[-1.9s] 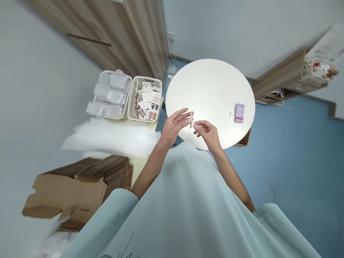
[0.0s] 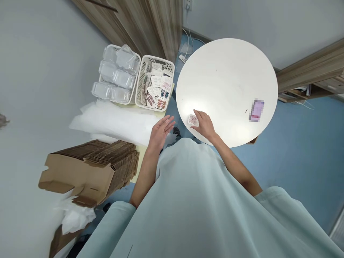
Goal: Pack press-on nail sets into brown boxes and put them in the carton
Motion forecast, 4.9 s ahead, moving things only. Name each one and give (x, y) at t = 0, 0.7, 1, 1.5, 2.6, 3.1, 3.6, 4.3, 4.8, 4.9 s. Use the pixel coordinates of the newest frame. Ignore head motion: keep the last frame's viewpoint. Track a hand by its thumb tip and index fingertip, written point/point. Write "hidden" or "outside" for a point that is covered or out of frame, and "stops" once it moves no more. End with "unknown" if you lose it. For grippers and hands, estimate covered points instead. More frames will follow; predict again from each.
clear hinged plastic case: (100, 90) (102, 89) (100, 90) (149, 96) (211, 126) (213, 116) (205, 116) (172, 122) stops
left hand: (170, 119)/(170, 116) (113, 89)/(95, 81) (111, 91)/(95, 83) (152, 103)/(142, 81) (216, 136)/(215, 118) (210, 115)/(207, 114) (203, 112)/(200, 109) (167, 119)/(166, 117) stops
right hand: (191, 125)/(192, 109) (164, 115)/(167, 96) (161, 116)/(164, 98) (158, 117)/(166, 97) (212, 134)/(212, 116) (216, 126)/(229, 110) (216, 126)/(213, 126) (193, 121)/(195, 116) stops

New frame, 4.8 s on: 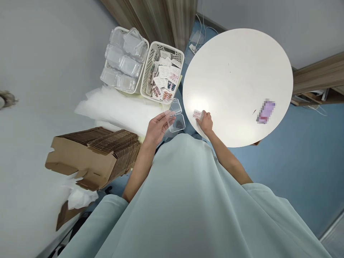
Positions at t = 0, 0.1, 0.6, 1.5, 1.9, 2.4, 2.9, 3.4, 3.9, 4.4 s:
card of pink press-on nails: (197, 114) (198, 114) (201, 117) (214, 129) (211, 131) (209, 134) (210, 133) (208, 126) (200, 117) (195, 113)
clear hinged plastic case: (176, 117) (177, 117) (184, 119) (213, 124) (212, 126) (210, 129) (210, 131) (207, 126) (200, 117) (195, 112)
left hand: (171, 115)/(171, 112) (172, 115)/(172, 112) (183, 118)/(182, 115) (213, 120)/(215, 116) (212, 122)/(214, 117) (210, 126)/(212, 122) (206, 120)/(208, 119) (206, 122)/(207, 115) (196, 123)/(193, 116) (191, 117)/(190, 113)
right hand: (198, 119)/(202, 112) (198, 119)/(201, 111) (204, 119)/(205, 117) (225, 129)/(222, 125) (221, 130)/(218, 126) (228, 112)/(221, 113) (225, 133)/(221, 128) (216, 134)/(213, 135) (207, 124)/(206, 128) (197, 117)/(199, 121)

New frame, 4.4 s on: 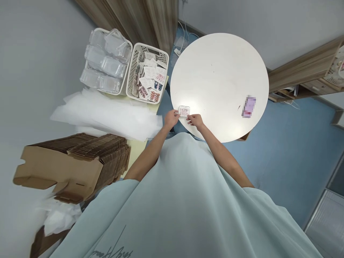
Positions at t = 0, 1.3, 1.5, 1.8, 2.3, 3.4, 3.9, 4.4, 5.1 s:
card of pink press-on nails: (184, 112) (185, 113) (185, 113) (185, 113) (185, 113) (185, 113) (185, 113) (187, 114) (208, 124)
clear hinged plastic case: (184, 111) (185, 113) (185, 113) (185, 113) (185, 113) (185, 113) (185, 113) (187, 114) (208, 124)
white foam wrapping sheet: (107, 115) (108, 113) (107, 114) (96, 113) (174, 99) (215, 119) (210, 117) (204, 114) (207, 116)
left hand: (180, 115)/(179, 112) (127, 125)/(120, 120) (123, 128)/(123, 125) (121, 127)/(125, 124) (168, 114)/(163, 106) (219, 116)/(216, 121) (204, 116)/(202, 114) (186, 118)/(190, 110) (205, 129)/(209, 122)
right hand: (186, 115)/(188, 119) (140, 120)/(141, 120) (138, 123)/(139, 123) (118, 124)/(128, 120) (180, 106)/(181, 109) (224, 119)/(222, 121) (224, 117)/(225, 119) (221, 114)/(221, 114) (221, 126)/(222, 124)

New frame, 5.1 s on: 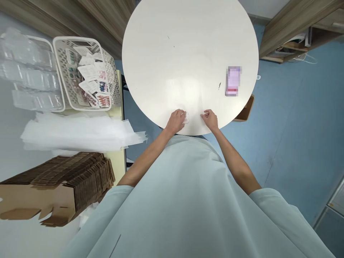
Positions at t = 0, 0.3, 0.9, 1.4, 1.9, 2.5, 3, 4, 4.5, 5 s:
white foam wrapping sheet: (184, 106) (184, 106) (180, 104) (178, 102) (178, 104) (176, 105) stops
left hand: (182, 124)/(186, 113) (181, 125)/(185, 112) (178, 125)/(180, 112) (175, 121)/(175, 121) (173, 122)/(173, 122) (174, 122)/(180, 119) (184, 129)/(185, 118) (176, 118)/(174, 113) (173, 112)/(167, 104) (180, 119)/(180, 109)
right hand: (202, 115)/(204, 113) (201, 122)/(202, 123) (186, 124)/(188, 127) (176, 125)/(178, 129) (185, 120)/(188, 121) (184, 119)/(187, 120) (183, 118)/(188, 119) (184, 113)/(183, 111) (181, 106)/(182, 105) (181, 119)/(178, 110)

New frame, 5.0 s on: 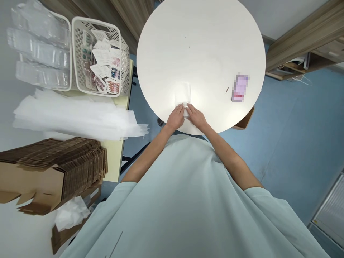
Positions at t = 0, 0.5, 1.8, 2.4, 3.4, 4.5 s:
white foam wrapping sheet: (183, 100) (183, 110) (183, 111) (182, 104) (156, 105) (157, 105)
left hand: (185, 117)/(186, 107) (183, 118)/(182, 116) (181, 117)/(184, 111) (181, 108)/(178, 99) (149, 112)/(151, 106) (111, 159)/(115, 157)
right hand: (186, 117)/(184, 107) (188, 117)/(188, 114) (185, 117)/(184, 112) (184, 104)/(184, 96) (160, 106)/(163, 106) (83, 185)/(99, 171)

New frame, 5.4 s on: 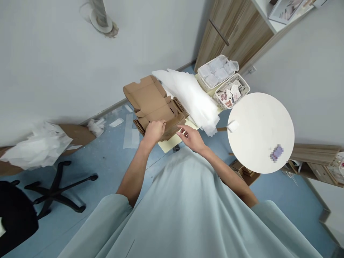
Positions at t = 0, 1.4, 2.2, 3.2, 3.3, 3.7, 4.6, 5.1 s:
brown foldable cardboard box: (150, 104) (258, 124) (249, 141) stops
left hand: (164, 124)/(167, 125) (246, 139)/(255, 140) (237, 143)/(239, 144) (239, 138)/(242, 135) (239, 138)/(243, 135) (240, 136)/(240, 132) (240, 141)/(237, 140) (240, 140)/(237, 140)
right hand: (176, 132)/(175, 127) (274, 142)/(268, 144) (259, 153)/(259, 150) (244, 151)/(252, 144) (244, 151)/(252, 144) (245, 151)/(252, 144) (245, 150)/(251, 143) (253, 157)/(250, 158)

